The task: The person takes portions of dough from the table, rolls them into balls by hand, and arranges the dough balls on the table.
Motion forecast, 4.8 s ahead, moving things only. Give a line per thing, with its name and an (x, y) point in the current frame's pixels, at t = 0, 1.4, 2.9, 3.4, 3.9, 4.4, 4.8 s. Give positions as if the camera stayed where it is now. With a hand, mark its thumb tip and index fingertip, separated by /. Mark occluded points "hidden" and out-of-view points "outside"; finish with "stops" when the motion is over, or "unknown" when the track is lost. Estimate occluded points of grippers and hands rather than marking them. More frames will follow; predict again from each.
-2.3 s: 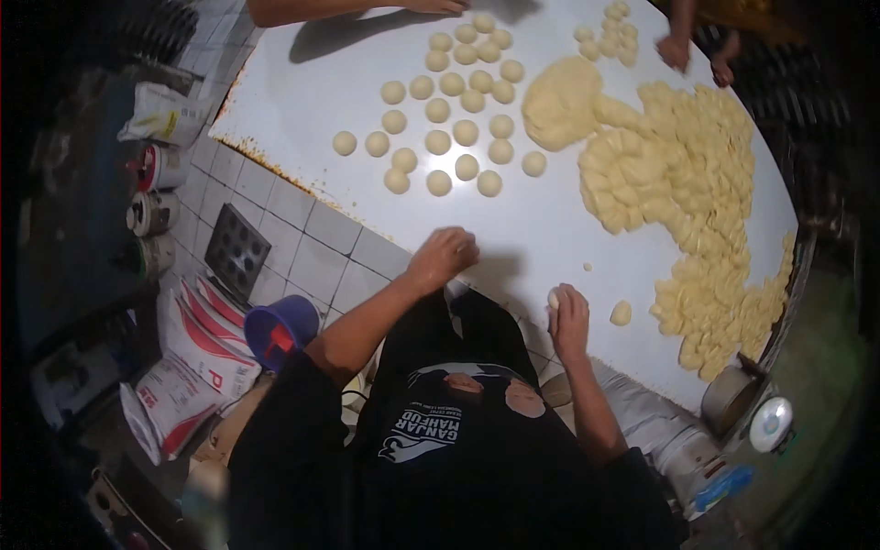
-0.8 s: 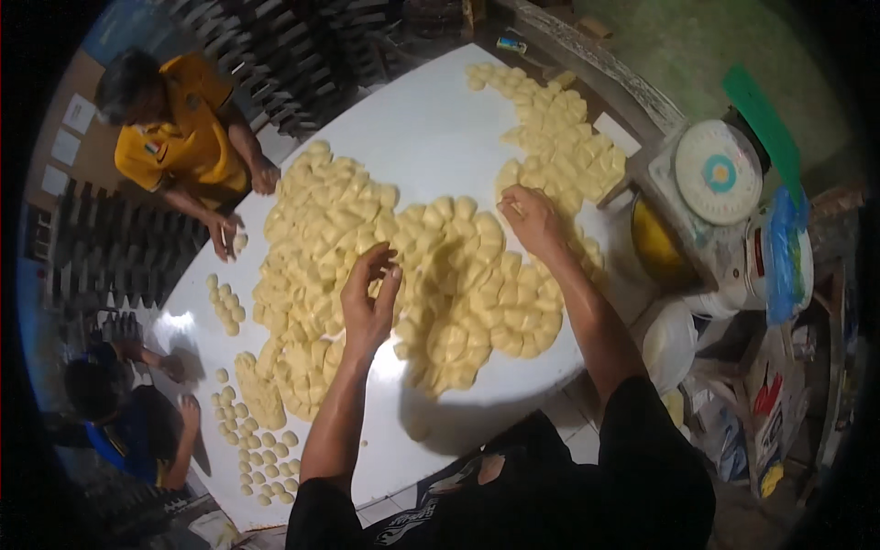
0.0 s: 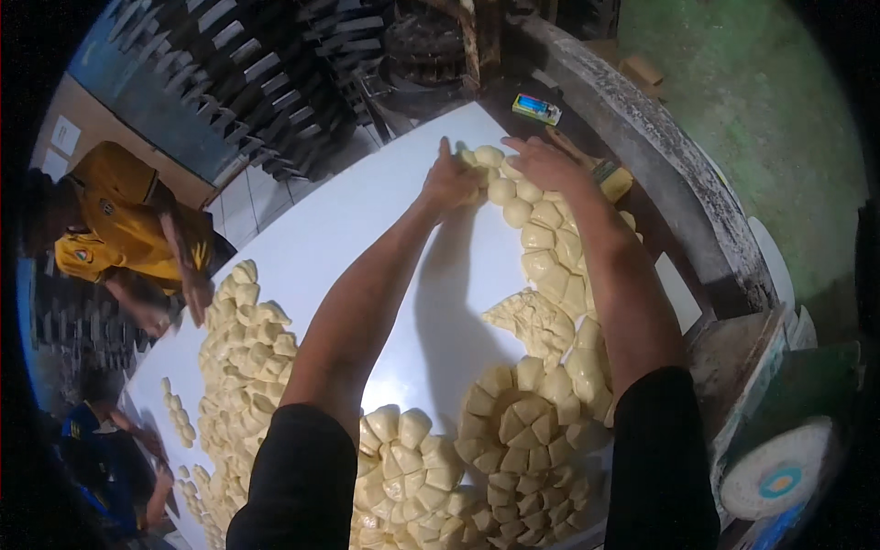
cluster of dough pieces: (492, 173) outside outside stops
left hand: (481, 165)/(446, 140) outside outside outside outside outside outside
right hand: (513, 160)/(506, 138) outside outside outside outside outside (190, 549)/(182, 533)

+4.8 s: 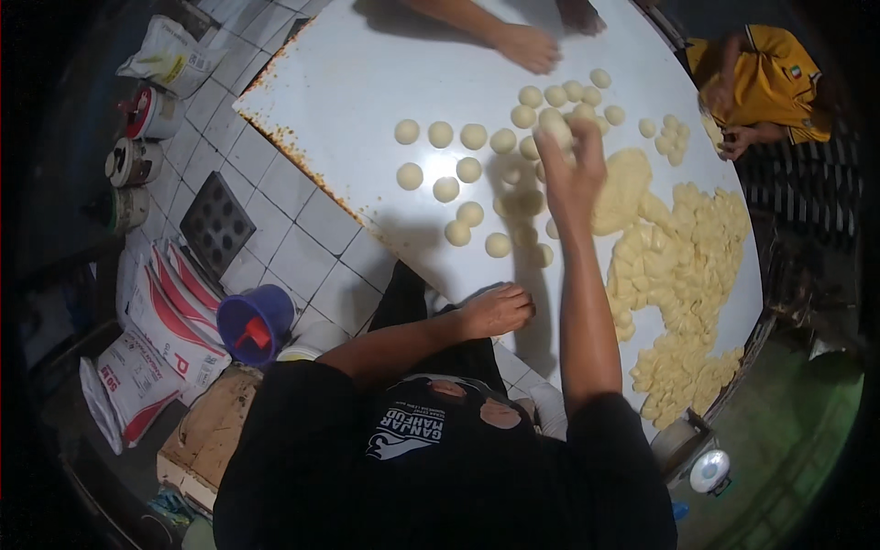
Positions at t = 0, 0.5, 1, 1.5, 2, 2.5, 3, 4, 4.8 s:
dough ball: (554, 128) (481, 114) stops
left hand: (518, 323)/(525, 312) (520, 319)/(536, 303) (708, 443)/(716, 428) (410, 349)/(409, 328) (398, 305)/(401, 290) (596, 342)/(605, 335) (501, 301)/(500, 289) (505, 317)/(507, 308) (510, 321)/(510, 317)
right hand: (539, 136)/(564, 120) (510, 280)/(524, 272) (542, 301)/(550, 295) (549, 321)/(554, 311) (401, 219)/(413, 193) (614, 367)/(620, 366) (555, 367)/(563, 360) (533, 345)/(541, 344) (536, 357)/(546, 356)

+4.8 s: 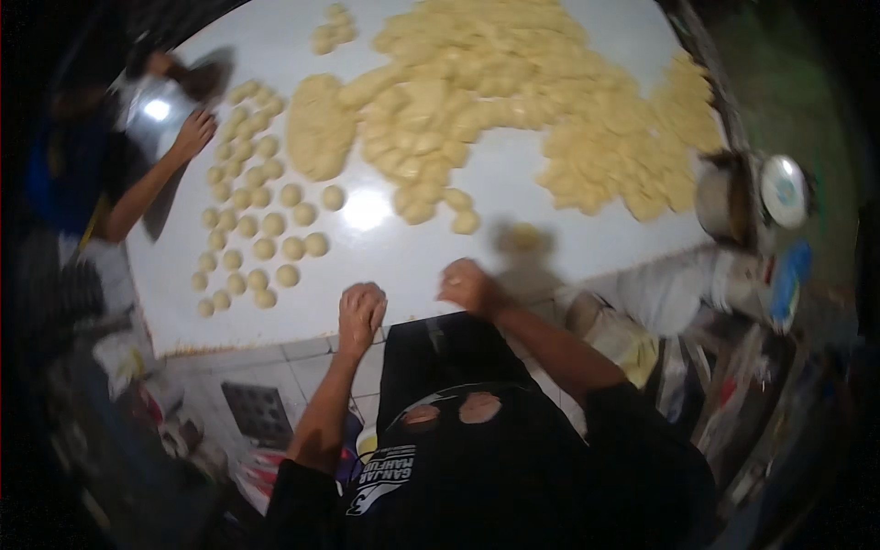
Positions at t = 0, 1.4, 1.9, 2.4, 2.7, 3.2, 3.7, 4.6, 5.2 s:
left hand: (387, 295)/(382, 293) (368, 329)/(362, 316) (384, 353)/(375, 340) (383, 388)/(373, 376) (378, 388)/(369, 375) (340, 358)/(328, 346) (350, 316)/(344, 305) (441, 270)/(423, 260) (435, 255)/(426, 251)
right hand: (441, 297)/(446, 289) (375, 283)/(378, 271) (367, 245)/(373, 233) (375, 272)/(370, 263) (388, 268)/(377, 255) (382, 297)/(366, 276) (398, 321)/(395, 312) (444, 270)/(454, 259) (444, 251)/(452, 237)

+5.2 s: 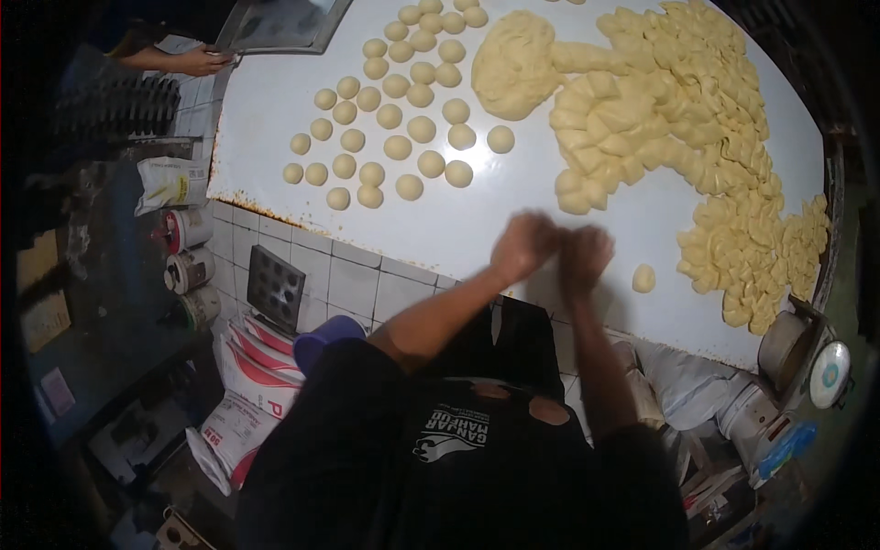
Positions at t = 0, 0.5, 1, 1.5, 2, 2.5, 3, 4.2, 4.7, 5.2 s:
dough ball: hidden hidden hidden (586, 237) (294, 140) (285, 148) stops
dough ball: hidden hidden hidden (506, 235) (257, 180) (274, 174) stops
small dough piece: (643, 278) (643, 278) (643, 278) (643, 278) (643, 278) (643, 278) (629, 292) stops
left hand: (551, 246)/(544, 237) (500, 254)/(502, 247) (527, 254)/(522, 249) (507, 251)/(519, 235) (269, 178)/(246, 173) (464, 232)/(464, 216) (573, 219)/(554, 191) (456, 267)/(454, 244) (512, 259)/(509, 253) (512, 253)/(507, 242)
right hand: (558, 247)/(574, 238) (564, 255)/(575, 251) (563, 273)/(580, 270) (585, 233)/(586, 221) (299, 144)/(295, 123) (541, 309)/(544, 308) (620, 299)/(633, 287) (547, 281)/(560, 266) (518, 256)/(530, 254) (539, 256)/(548, 256)

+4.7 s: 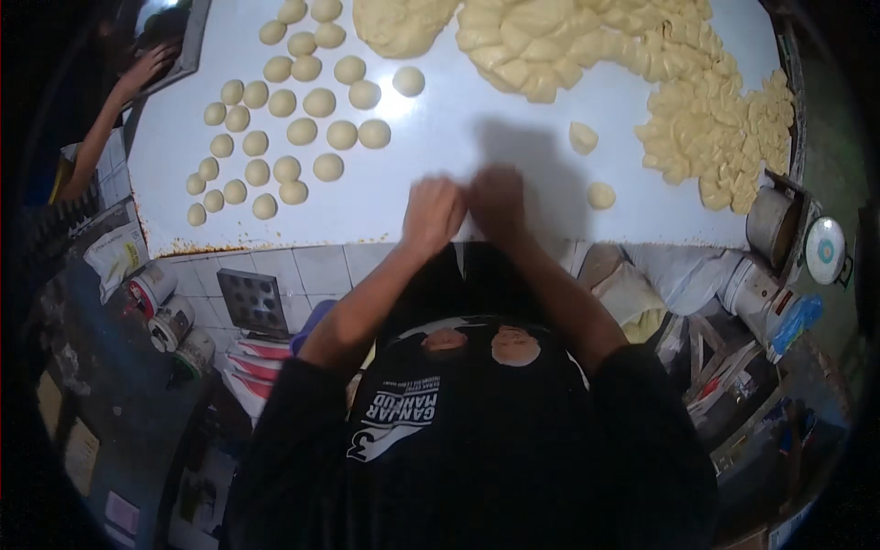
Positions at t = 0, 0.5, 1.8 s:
right hand: (465, 195)/(476, 189) (486, 188)/(496, 184) (505, 171)/(509, 159)

